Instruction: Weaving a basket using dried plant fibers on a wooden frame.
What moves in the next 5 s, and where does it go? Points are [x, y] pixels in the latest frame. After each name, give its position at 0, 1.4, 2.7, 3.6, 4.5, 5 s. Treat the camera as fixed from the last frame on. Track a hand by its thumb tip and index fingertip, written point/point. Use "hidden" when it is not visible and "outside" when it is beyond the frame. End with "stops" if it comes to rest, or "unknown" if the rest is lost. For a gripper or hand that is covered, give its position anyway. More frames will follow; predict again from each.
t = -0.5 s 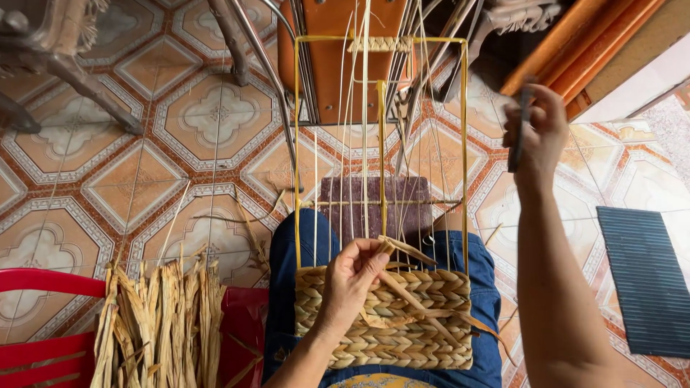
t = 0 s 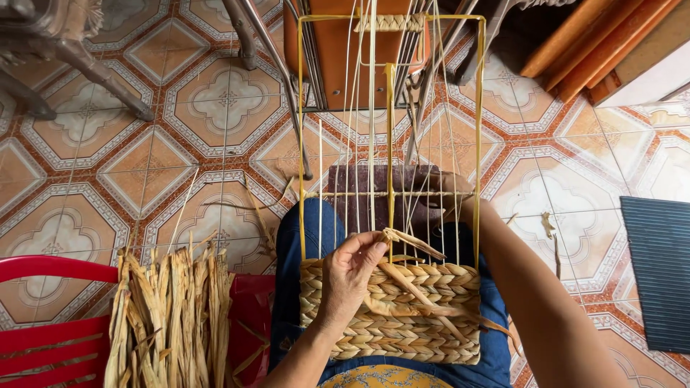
short dried fiber offcut: [410, 240] [314, 186] hidden hidden hidden hidden
long dried fiber strand: [464, 314] [452, 244] [489, 286] [429, 266] [443, 256] [442, 260]
short dried fiber strand: [420, 296] [431, 289] [410, 266] hidden [442, 291] [440, 288]
left hand: [384, 248]/[387, 241] [292, 206]/[283, 202] [380, 233]/[381, 249] [381, 268]/[405, 248] [402, 238]/[409, 241] [411, 232]/[413, 229]
right hand: [438, 188]/[430, 171] [459, 255]/[460, 244] [404, 241]/[408, 237] [426, 277]/[437, 274] [428, 255]/[432, 242] [446, 260]/[461, 258]

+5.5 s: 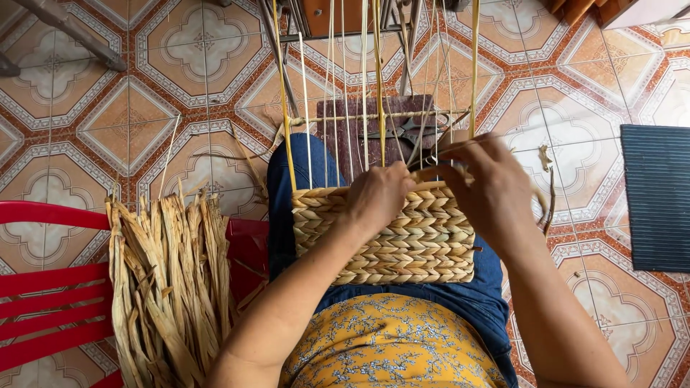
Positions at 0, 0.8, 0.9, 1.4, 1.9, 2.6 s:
long dried fiber strand: [453, 157] [455, 149] [469, 154] [511, 194] [455, 190] hidden
short dried fiber strand: [426, 212] [433, 210] [435, 210] [432, 214] [432, 214] [427, 165]
left hand: [405, 179]/[402, 187] [400, 172]/[400, 173] [405, 177]/[406, 180] [404, 181]/[412, 183] [382, 159]/[381, 154] [414, 177]/[413, 175]
right hand: [440, 168]/[447, 153] [477, 162]/[457, 159] [492, 159]/[467, 157] [461, 180]/[457, 160] [468, 192]/[484, 179] [426, 180]/[423, 162]

